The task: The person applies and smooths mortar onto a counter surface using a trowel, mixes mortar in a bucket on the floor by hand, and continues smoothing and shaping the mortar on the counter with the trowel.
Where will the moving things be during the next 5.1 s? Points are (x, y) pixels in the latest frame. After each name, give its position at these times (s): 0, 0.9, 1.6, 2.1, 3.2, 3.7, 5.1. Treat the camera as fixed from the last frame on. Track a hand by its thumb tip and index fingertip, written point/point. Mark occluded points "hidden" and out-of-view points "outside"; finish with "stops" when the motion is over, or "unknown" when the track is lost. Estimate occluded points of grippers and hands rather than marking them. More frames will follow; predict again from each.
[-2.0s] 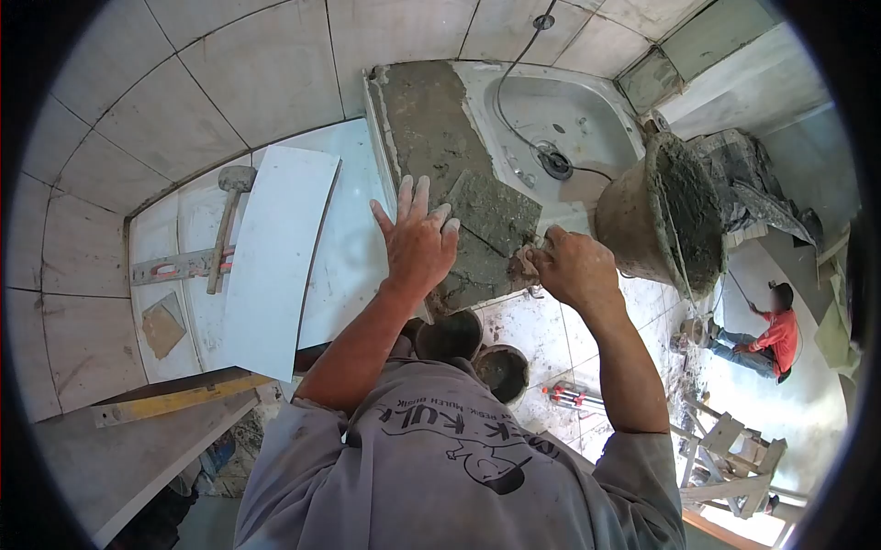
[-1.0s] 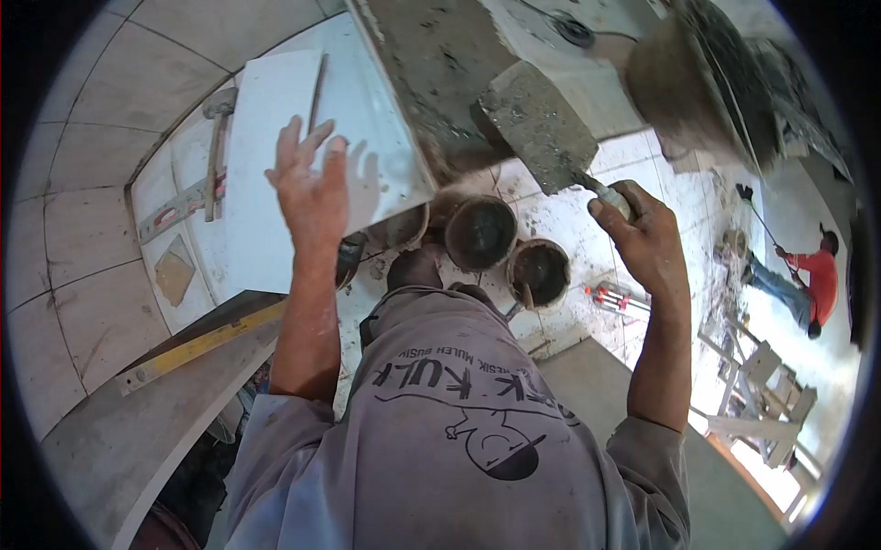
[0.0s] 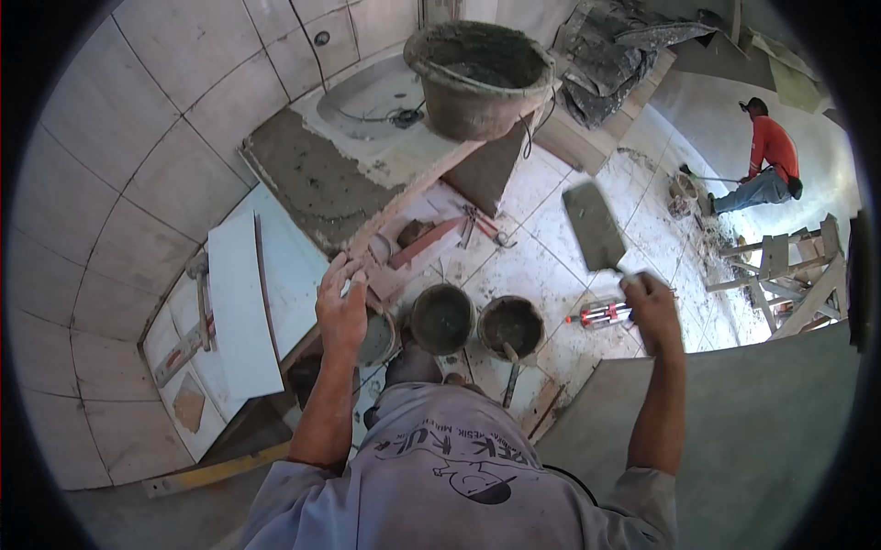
mortar trowel: (600, 239) (484, 61) (463, 69) (469, 38) (278, 102) (286, 111) (275, 125)
left hand: (358, 277)/(355, 266) (423, 71)/(412, 80) (441, 74)/(414, 79) (309, 146)/(307, 146) (234, 205)/(247, 206) (248, 191)/(259, 193) (245, 182)/(257, 186)
right hand: (625, 285)/(629, 287) (497, 45)/(501, 46) (492, 62)/(502, 68) (498, 30)/(502, 39) (296, 112)/(299, 101) (295, 115)/(307, 111) (284, 124)/(295, 128)

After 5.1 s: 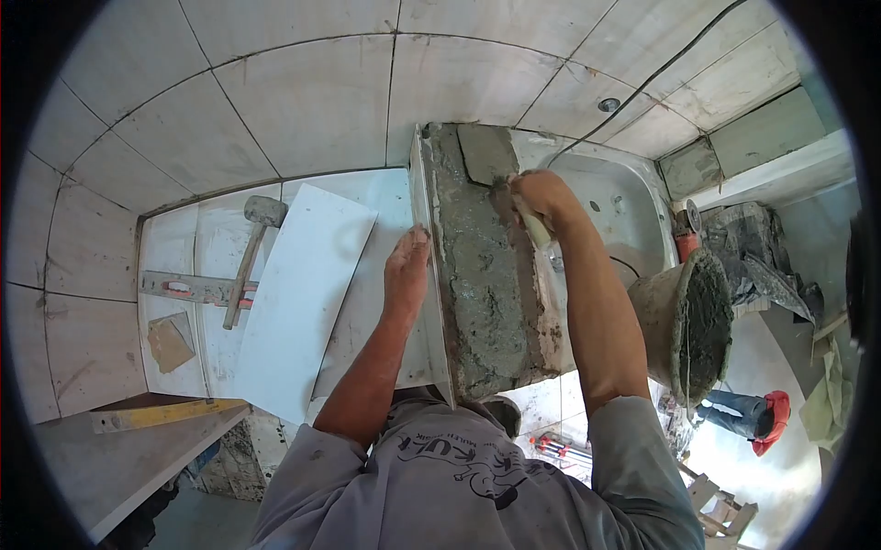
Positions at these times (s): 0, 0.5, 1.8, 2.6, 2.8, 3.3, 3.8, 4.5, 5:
mortar trowel: (496, 165) (480, 178) (507, 165) (523, 162) (513, 172) (488, 173) (492, 281) (520, 349) (496, 265)
left hand: (421, 234)/(421, 226) (420, 233)/(426, 225) (421, 238)/(428, 231) (416, 237)/(424, 230) (419, 236)/(423, 227) (417, 236)/(423, 229) (412, 237)/(420, 231) (404, 266)/(417, 257) (391, 261)/(408, 255)
right hand: (510, 180)/(515, 195) (494, 198)/(503, 203) (526, 187)/(533, 191) (524, 181)/(540, 190) (524, 186)/(534, 199) (495, 186)/(502, 197) (509, 311)/(516, 306) (565, 395)/(565, 366) (550, 304)/(549, 281)

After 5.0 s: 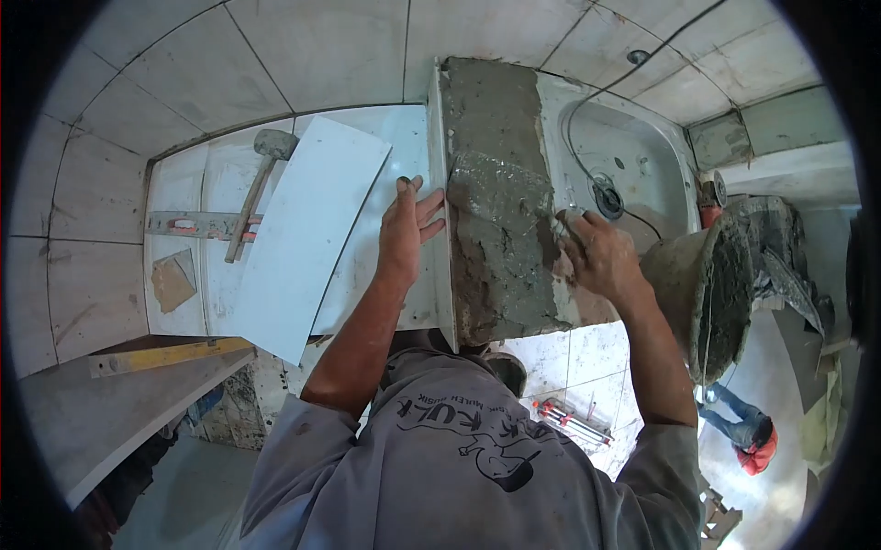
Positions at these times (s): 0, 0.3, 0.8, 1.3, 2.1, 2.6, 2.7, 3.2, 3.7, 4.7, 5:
mortar trowel: (512, 197) (509, 142) (561, 220) (555, 229) (577, 239) (755, 316) (760, 331) (635, 324) (589, 313) (569, 312) (601, 317)
left hand: (397, 182)/(418, 183) (398, 181)/(420, 182) (438, 187)/(435, 178) (490, 230)/(484, 220) (504, 202)/(492, 178) (437, 226)/(432, 211) (433, 229)/(433, 221) (488, 290)/(478, 270) (475, 312)/(468, 295) (510, 303)/(505, 284) (512, 296)/(504, 270)
right hand: (568, 243)/(568, 219) (560, 184)/(566, 167) (611, 270)/(617, 251) (600, 280)/(606, 262) (622, 301)/(617, 285) (744, 395)/(749, 379) (743, 397)/(758, 384) (651, 394)/(664, 375) (616, 359)/(625, 347) (603, 352)/(607, 337) (636, 375)/(636, 357)

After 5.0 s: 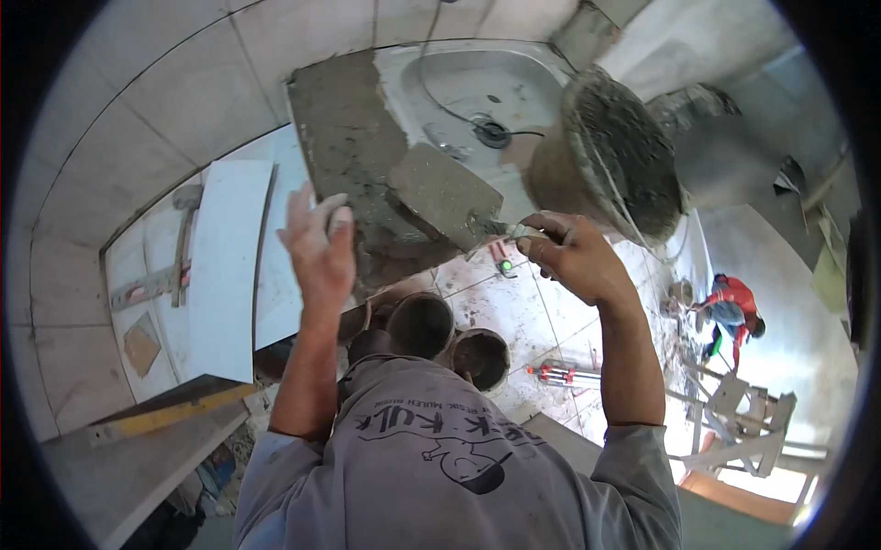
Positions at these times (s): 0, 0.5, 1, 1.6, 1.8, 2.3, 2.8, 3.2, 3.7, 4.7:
mortar trowel: (457, 203) (693, 174) (434, 139) (375, 107) (384, 141) (434, 221) (413, 210) (391, 249) (407, 239) (408, 260)
left hand: (348, 214)/(343, 199) (314, 235)/(305, 225) (331, 256)/(324, 244) (311, 261)/(310, 246) (314, 263)/(311, 246) (315, 280)/(316, 259) (316, 289)/(318, 267) (310, 301)/(317, 275) (311, 303)/(319, 276) (298, 291)/(307, 272)
right hand: (529, 246)/(530, 234) (701, 248)/(714, 227) (488, 199)/(499, 181) (427, 144)/(427, 129) (443, 181)/(440, 162) (495, 258)/(488, 235) (467, 271)/(465, 245) (451, 306)/(450, 281) (460, 297)/(465, 269) (462, 295)/(473, 277)

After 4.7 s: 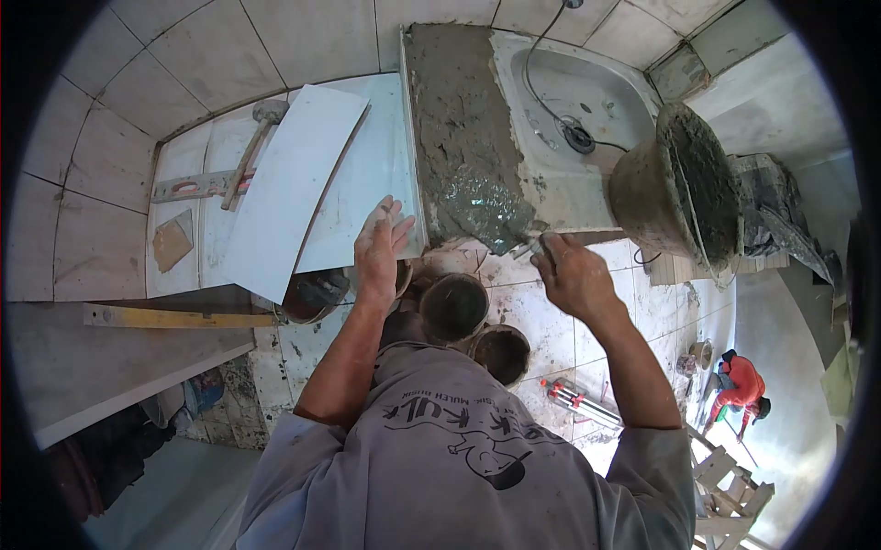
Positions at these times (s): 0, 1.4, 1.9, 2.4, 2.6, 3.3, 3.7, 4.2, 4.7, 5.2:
mortar trowel: (496, 214) (481, 113) (485, 121) (556, 109) (681, 115) (731, 218) (769, 185) (554, 184) (540, 180) (553, 179)
left hand: (380, 211)/(388, 200) (425, 145)/(418, 137) (433, 138)/(425, 127) (410, 122)/(404, 115) (409, 143)/(404, 136) (405, 170)/(396, 160) (409, 201)/(400, 191) (395, 212)/(391, 203) (386, 168)/(389, 167) (395, 162)/(401, 161)
right hand: (538, 260)/(551, 248) (529, 136)/(540, 129) (536, 146)/(545, 144) (613, 175)/(601, 183) (720, 202)/(705, 202) (739, 275)/(750, 263) (743, 260)/(757, 248) (526, 253)/(550, 244) (508, 246)/(532, 242) (513, 247)/(534, 247)

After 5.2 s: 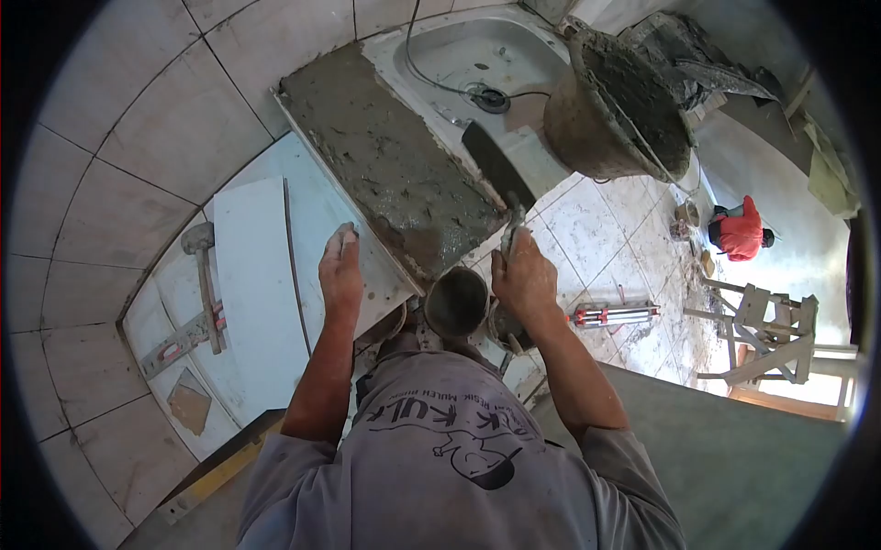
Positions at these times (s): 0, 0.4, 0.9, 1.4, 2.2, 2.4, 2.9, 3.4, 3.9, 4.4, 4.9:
mortar trowel: (501, 173) (505, 177) (533, 243) (498, 256) (460, 272) (481, 298) (503, 227) (506, 306) (534, 294) (547, 307) (536, 346)
right hand: (499, 256)/(517, 245) (508, 260)/(525, 246) (510, 292)/(508, 289) (477, 323)/(485, 317) (454, 312)/(470, 292) (488, 344)/(499, 326) (513, 277)/(498, 292) (520, 342)/(525, 349) (547, 333)/(553, 325) (556, 336)/(563, 336) (546, 379)/(552, 372)

